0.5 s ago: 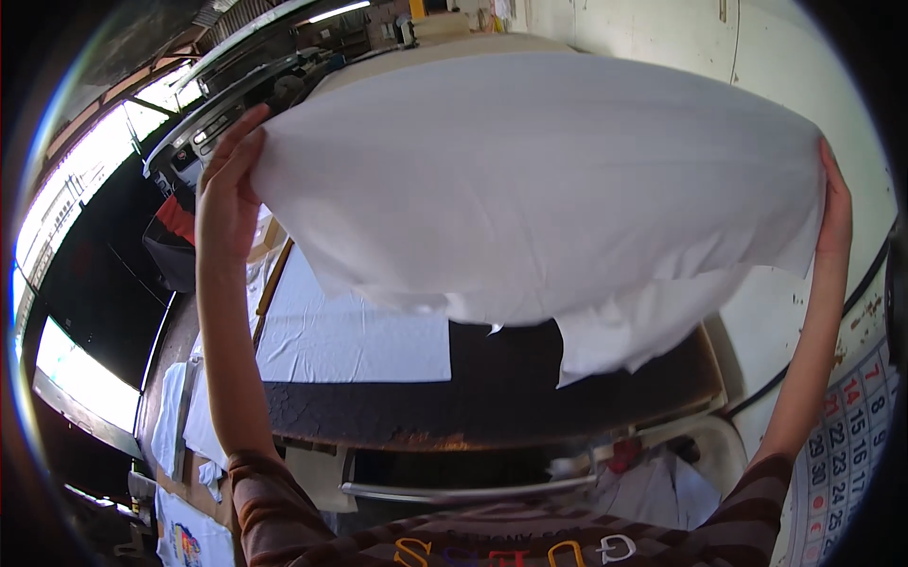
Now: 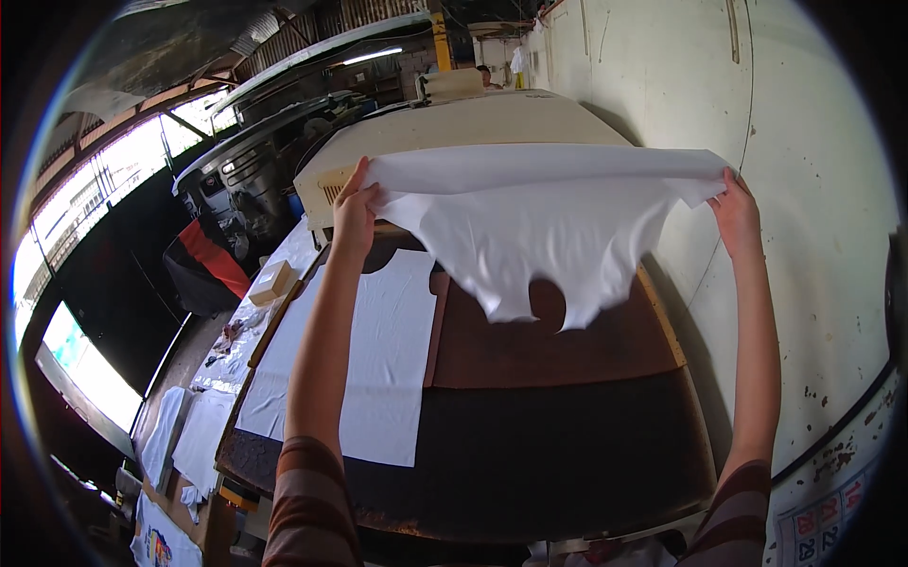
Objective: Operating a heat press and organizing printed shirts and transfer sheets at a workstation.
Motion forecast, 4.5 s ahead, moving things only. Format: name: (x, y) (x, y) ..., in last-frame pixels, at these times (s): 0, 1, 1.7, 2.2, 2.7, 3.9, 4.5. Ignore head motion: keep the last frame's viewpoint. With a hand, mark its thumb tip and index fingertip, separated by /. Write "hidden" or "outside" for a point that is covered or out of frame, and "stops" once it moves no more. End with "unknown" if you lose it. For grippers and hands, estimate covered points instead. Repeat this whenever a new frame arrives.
white fabric shirt panel: (546, 220) (551, 342) (536, 359) (508, 360) stops
printed transfer sheet: (203, 437) (203, 437) (203, 437) (203, 437) (205, 440) (178, 395) (341, 341)
left hand: (377, 191)/(369, 167) (445, 411)/(445, 399) (438, 451)/(439, 440) (341, 476)/(340, 465) (197, 493)/(193, 493) (117, 406)/(118, 401) (263, 377)/(266, 378)
right hand: (724, 171)/(711, 166) (665, 389)/(671, 395) (685, 407)/(690, 405) (651, 384)/(654, 381) (472, 446)/(479, 440) (212, 412)/(208, 422) (347, 360)/(368, 353)

